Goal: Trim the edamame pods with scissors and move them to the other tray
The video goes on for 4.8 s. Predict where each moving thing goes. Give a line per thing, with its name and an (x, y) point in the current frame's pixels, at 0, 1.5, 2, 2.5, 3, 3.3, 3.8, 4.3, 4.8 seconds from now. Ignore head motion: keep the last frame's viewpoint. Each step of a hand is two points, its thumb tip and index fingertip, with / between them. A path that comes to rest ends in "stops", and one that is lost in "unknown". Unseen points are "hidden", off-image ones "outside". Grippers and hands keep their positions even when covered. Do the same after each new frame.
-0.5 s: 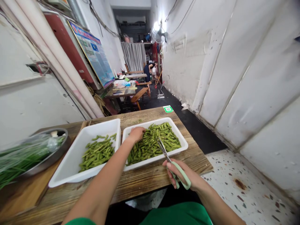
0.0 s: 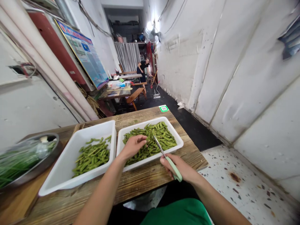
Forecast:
scissors with pale green handles: (166, 157) (159, 160) (159, 162) (162, 161) (162, 161) (161, 161) (163, 159) (161, 160) (159, 158)
green edamame pod: (143, 140) (144, 144) (146, 147) (117, 141) hidden hidden hidden hidden hidden
green edamame pod: hidden hidden hidden hidden hidden hidden (146, 143) (146, 145) (139, 142)
left hand: (147, 141)/(149, 139) (144, 142)/(140, 144) (147, 145)/(141, 146) (119, 143)/(118, 140) (127, 141)/(130, 141) (130, 138)/(132, 140) (150, 142)/(149, 142) (149, 144)/(150, 145) (144, 140)/(142, 140)
right hand: (161, 160)/(163, 165) (152, 160)/(157, 169) (154, 158)/(154, 167) (156, 162)/(159, 168) (156, 164)/(160, 168) (156, 164)/(159, 168) (157, 161)/(161, 167) (155, 163)/(159, 167) (152, 163)/(158, 167)

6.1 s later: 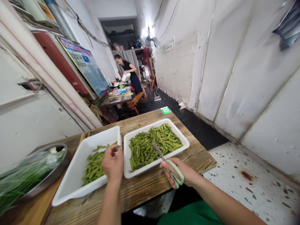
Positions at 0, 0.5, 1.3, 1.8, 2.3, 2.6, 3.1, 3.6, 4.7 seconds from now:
scissors with pale green handles: (166, 162) (166, 162) (165, 149) (149, 134) (152, 137) (151, 141) (151, 141) (152, 142) (151, 143)
left hand: (121, 147)/(119, 145) (139, 139)/(142, 139) (142, 139)/(143, 140) (138, 141)/(138, 140) (135, 140)/(137, 140) (137, 141)/(136, 140) (138, 140)/(136, 138) (139, 140)/(137, 139) (137, 142)/(136, 141)
right hand: (161, 161)/(161, 168) (164, 161)/(161, 168) (159, 154)/(161, 153) (143, 140)/(146, 138) (150, 144)/(151, 136) (151, 148)/(150, 139) (151, 149)/(150, 140) (151, 150)/(152, 144) (148, 151)/(150, 142)

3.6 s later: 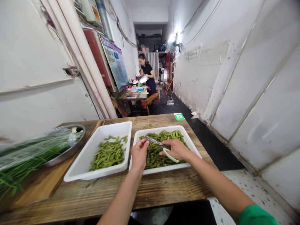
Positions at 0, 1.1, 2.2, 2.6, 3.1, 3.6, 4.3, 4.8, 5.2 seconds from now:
scissors with pale green handles: (163, 146) (162, 147) (163, 149) (172, 150) (175, 148) (175, 148) (170, 153) (170, 154) (172, 152)
left hand: (150, 140)/(148, 139) (147, 142)/(147, 141) (149, 144)/(149, 143) (146, 144)/(145, 142) (152, 136)/(149, 138) (154, 132)/(153, 135) (157, 148)/(157, 153) (159, 150)/(158, 153) (158, 150)/(158, 151)
right hand: (161, 154)/(162, 148) (158, 155)/(160, 146) (159, 157)/(163, 151) (170, 158)/(174, 154) (173, 154)/(175, 147) (174, 153)/(175, 146) (168, 162)/(169, 149) (168, 163)/(170, 156) (170, 160)/(173, 156)

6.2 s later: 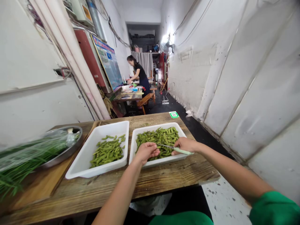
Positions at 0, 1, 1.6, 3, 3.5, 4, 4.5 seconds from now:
scissors with pale green handles: (174, 148) (174, 146) (176, 144) (172, 147) (172, 147) (168, 148) (172, 152)
green edamame pod: hidden hidden (152, 137) (156, 145) (152, 140) (153, 141) (157, 146)
left hand: (156, 147)/(156, 145) (146, 136)/(148, 134) (157, 136)/(155, 135) (160, 142)/(158, 145) (152, 139)/(151, 138) (154, 139)/(154, 139) (159, 144)/(158, 143)
right hand: (172, 154)/(178, 155) (174, 152)/(175, 149) (173, 151)/(174, 145) (171, 153)/(174, 153) (170, 154)/(171, 146) (165, 156)/(168, 148) (169, 157)/(175, 156)

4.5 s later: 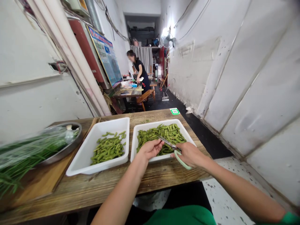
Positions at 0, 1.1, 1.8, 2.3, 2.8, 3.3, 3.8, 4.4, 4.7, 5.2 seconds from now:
scissors with pale green handles: (174, 149) (182, 143) (179, 144) (180, 149) (176, 156) (176, 155) (182, 157) (184, 155) (180, 158) (180, 158)
green edamame pod: hidden hidden (161, 139) (162, 140) (163, 139) (160, 139) (167, 144) hidden hidden hidden
left hand: (161, 140)/(160, 139) (142, 132)/(141, 131) (166, 139)/(166, 139) (166, 142)/(165, 144) (169, 140)/(166, 140) (167, 140)/(164, 140) (169, 141)/(169, 147) (130, 133)/(125, 131) (148, 135)/(149, 135) (158, 139)/(159, 140)
right hand: (172, 153)/(178, 153) (179, 149)/(184, 145) (176, 152)/(180, 147) (176, 156)/(180, 153) (172, 154)/(171, 161) (174, 152)/(169, 158) (176, 157)/(179, 164) (184, 151)/(177, 157) (181, 156)/(174, 161) (178, 157)/(172, 163)

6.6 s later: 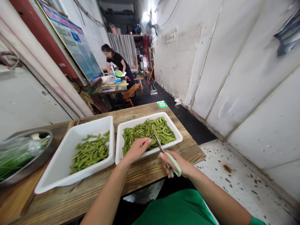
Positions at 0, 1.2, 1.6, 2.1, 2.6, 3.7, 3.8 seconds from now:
green edamame pod: (150, 141) (146, 136) (153, 142) (150, 143) hidden hidden hidden
left hand: (152, 140)/(151, 148) (147, 133)/(144, 134) (154, 139)/(149, 142) (149, 139)/(146, 141) (144, 139)/(146, 138) (154, 142)/(153, 141) (154, 142)/(152, 141)
right hand: (159, 155)/(163, 162) (157, 153)/(158, 160) (159, 149)/(160, 157) (158, 155)/(164, 159) (164, 148)/(162, 154) (157, 155)/(163, 161) (158, 155)/(163, 161)

